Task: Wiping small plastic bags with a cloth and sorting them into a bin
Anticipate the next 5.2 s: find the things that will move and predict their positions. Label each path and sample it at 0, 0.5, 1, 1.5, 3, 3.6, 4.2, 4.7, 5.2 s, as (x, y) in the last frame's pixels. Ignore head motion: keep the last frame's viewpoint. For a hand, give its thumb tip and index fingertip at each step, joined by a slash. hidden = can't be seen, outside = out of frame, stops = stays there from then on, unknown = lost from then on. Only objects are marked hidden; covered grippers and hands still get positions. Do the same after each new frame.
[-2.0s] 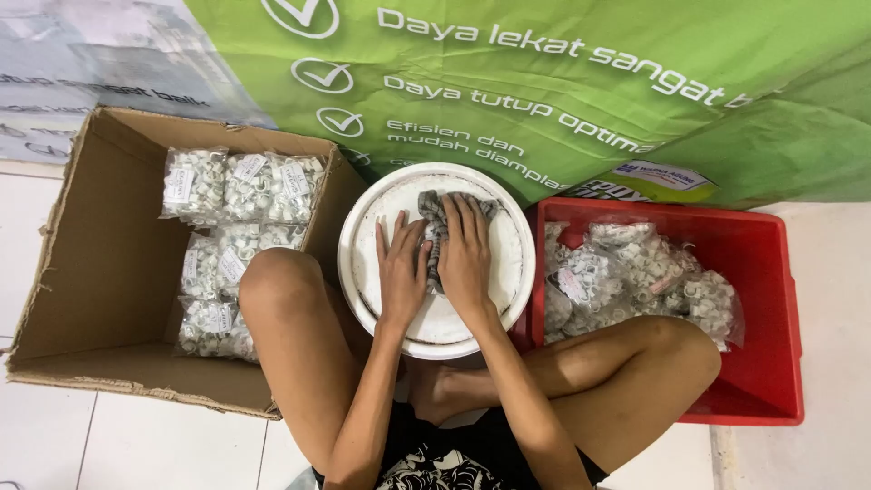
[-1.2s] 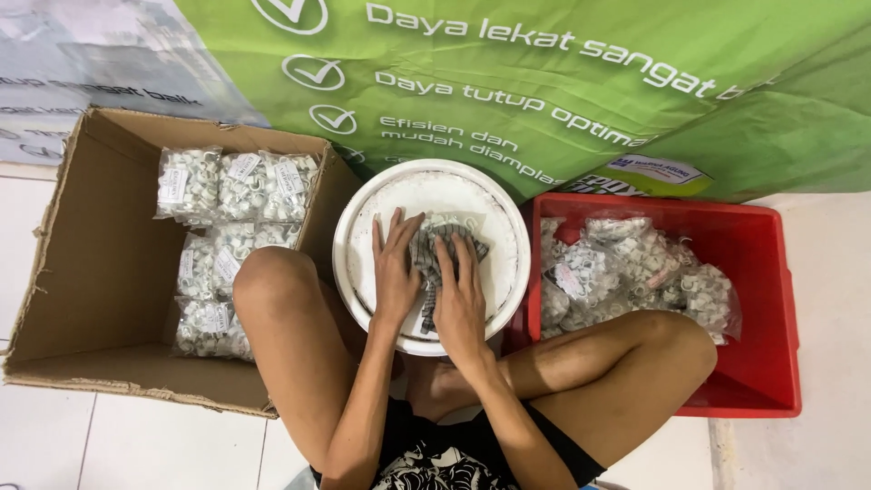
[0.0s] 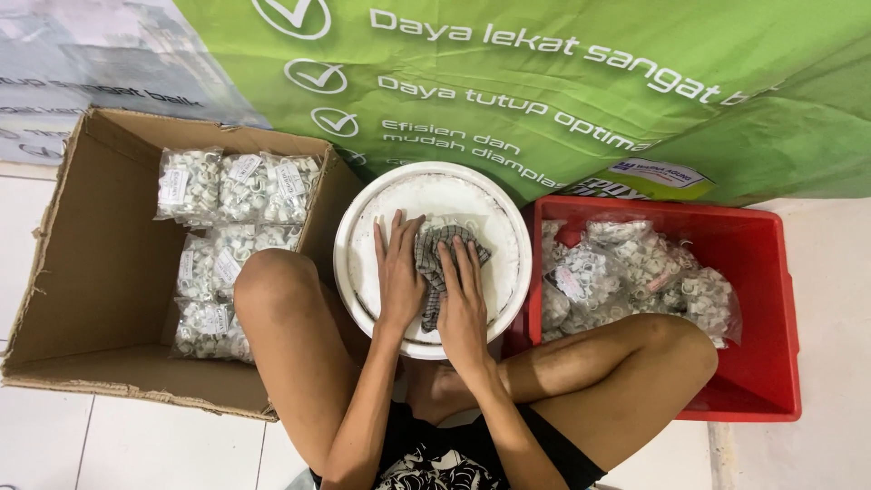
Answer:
grey checked cloth: (440, 261) (439, 226) (434, 220) (442, 253) (443, 262) (440, 220) (442, 226) (447, 249) (441, 206)
left hand: (410, 261)/(425, 215) (419, 240)/(425, 228) (420, 239)/(423, 218) (415, 248)/(423, 216) (409, 258)/(427, 217) (422, 240)/(425, 220) (425, 240)/(424, 223) (410, 252)/(425, 218) (425, 240)/(427, 219)
right hand: (448, 294)/(440, 245) (446, 237)/(435, 200) (443, 232)/(435, 194) (453, 280)/(442, 237) (450, 297)/(443, 252) (447, 232)/(441, 192) (448, 247)/(443, 206) (454, 274)/(448, 233) (450, 220)/(444, 182)

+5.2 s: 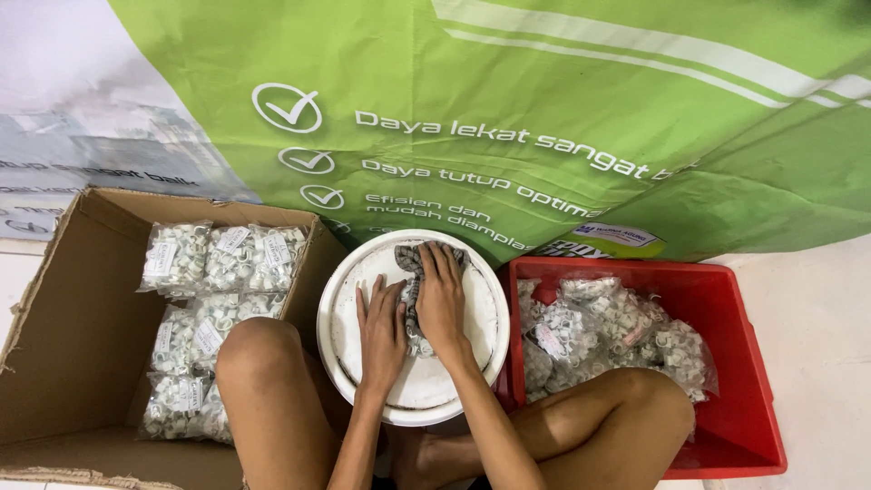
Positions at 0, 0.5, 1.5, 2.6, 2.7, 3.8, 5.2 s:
grey checked cloth: (419, 269) (422, 293) (420, 282) (440, 359) (452, 345) (442, 356) (440, 307)
left hand: (404, 303)/(406, 282) (403, 303)/(403, 286) (405, 303)/(408, 284) (397, 306)/(404, 284) (396, 306)/(397, 284) (407, 315)/(406, 302) (415, 300)/(421, 284)
right hand: (428, 282)/(421, 248) (429, 313)/(422, 273) (424, 289)/(421, 253) (457, 371)/(437, 330) (464, 354)/(444, 314) (458, 370)/(445, 332) (446, 320)/(444, 278)

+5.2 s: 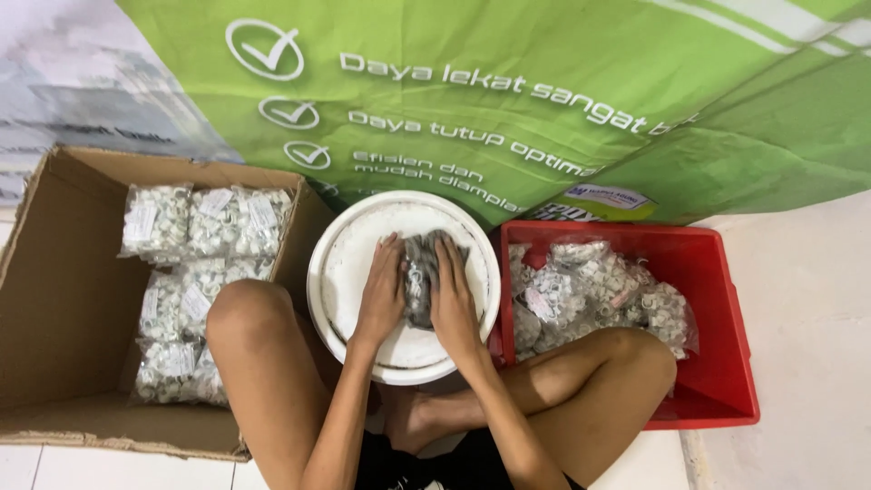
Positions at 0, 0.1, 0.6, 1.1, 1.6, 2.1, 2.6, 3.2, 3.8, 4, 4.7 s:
grey checked cloth: (430, 269) (437, 281) (456, 289) (456, 294) (427, 324) stops
clear bag of white clips: (416, 279) (420, 284) (414, 286) (416, 278) (402, 280) (174, 224) (106, 261) (142, 297) (168, 297) (172, 292) (186, 308)
left hand: (405, 261)/(411, 246) (406, 262)/(416, 246) (365, 335)/(400, 293) (389, 303)/(394, 294) (366, 275)/(365, 266) (125, 247)/(136, 218) (72, 257)/(86, 248) (138, 301)/(134, 291) (171, 319)/(144, 291) (171, 320)/(149, 298) (169, 311)/(148, 301)
right hand: (437, 282)/(434, 239) (442, 298)/(442, 258) (461, 300)/(475, 264) (468, 299)/(466, 263) (413, 289)/(420, 255) (196, 237)/(203, 199) (124, 251)/(120, 232) (156, 299)/(144, 279) (185, 306)/(155, 282) (179, 308)/(149, 284) (208, 271)/(199, 255)

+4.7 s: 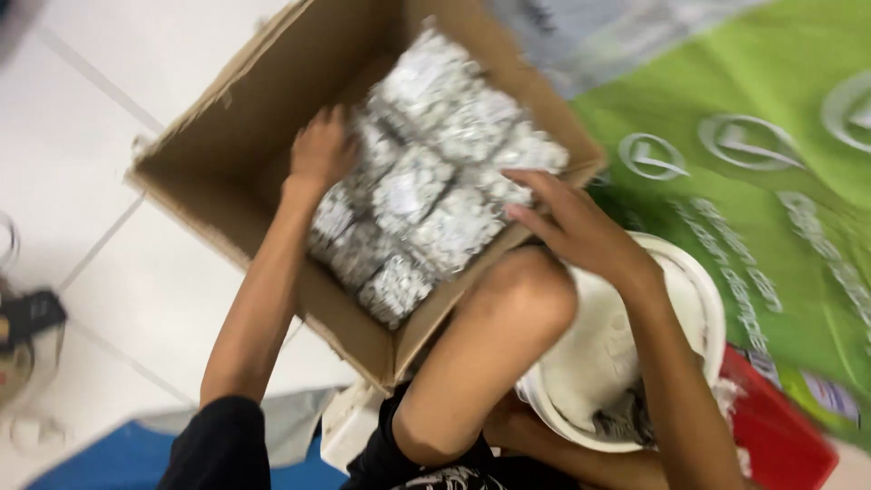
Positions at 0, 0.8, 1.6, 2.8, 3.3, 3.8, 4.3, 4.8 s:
grey checked cloth: (626, 415) (626, 415) (626, 415) (626, 415) (626, 415) (626, 415) (626, 415) (609, 366)
clear bag of white clips: hidden hidden (615, 373) (615, 373) (633, 369) (776, 444) (831, 488) (670, 366)
left hand: (356, 140)/(341, 110) (740, 405)/(754, 351) (635, 383)/(633, 368) (630, 369)/(631, 364) (655, 375)/(633, 377) (797, 460)/(763, 399) (836, 475)/(851, 414) (601, 311)/(636, 282)
right hand: (510, 216)/(502, 177) outside (697, 437)/(696, 425) (702, 363)/(707, 367) (638, 395)/(636, 398) (728, 475)/outside (807, 487)/(818, 453) (657, 389)/(697, 373)

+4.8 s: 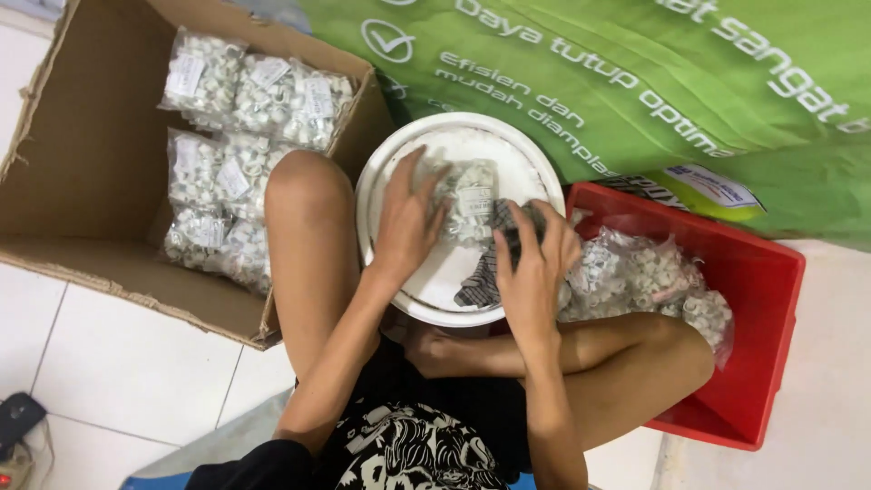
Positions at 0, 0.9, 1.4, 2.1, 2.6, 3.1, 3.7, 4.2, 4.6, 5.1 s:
grey checked cloth: (501, 248) (490, 232) (478, 218) (479, 170) (482, 186) (479, 235) (479, 214) (476, 170) (470, 160) (478, 184)
clear bag of white clips: (470, 203) (502, 177) stops
left hand: (445, 202)/(448, 167) (458, 207)/(470, 170) (441, 215)/(472, 168) (464, 203)/(470, 169) (463, 204)/(471, 169) (460, 206)/(472, 165) (455, 207)/(472, 165) (466, 205)/(474, 172) (464, 206)/(472, 170) (465, 204)/(467, 176)
right hand: (497, 232)/(510, 204) (492, 261)/(498, 220) (464, 238)/(475, 203) (485, 163)/(488, 144) (478, 200)/(482, 185) (478, 250)/(482, 233) (481, 223)/(483, 201) (483, 174)/(488, 152) (481, 158)/(483, 143) (484, 198)/(478, 160)

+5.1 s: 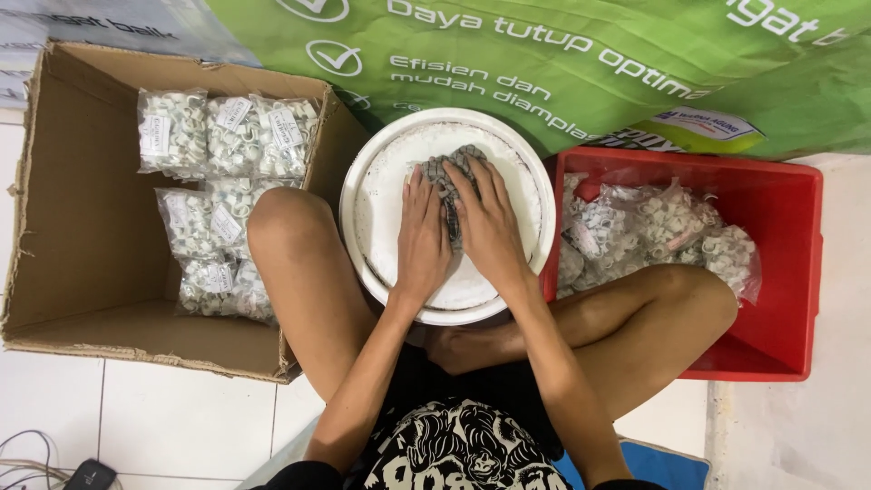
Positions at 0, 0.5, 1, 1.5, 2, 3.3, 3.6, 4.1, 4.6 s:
grey checked cloth: (455, 184) (466, 232) (466, 235) (458, 195) (446, 161) (465, 247) (462, 233) (458, 179) (453, 160)
left hand: (444, 208)/(441, 180) (430, 222)/(440, 168) (437, 210)/(442, 169) stops
right hand: (461, 199)/(446, 163) (475, 256)/(458, 226) (462, 242)/(461, 209) (457, 208)/(456, 183) (453, 164)/(451, 142) (459, 251)/(464, 241) (458, 230)/(462, 222) (452, 169)/(457, 161) (449, 146)/(459, 142)

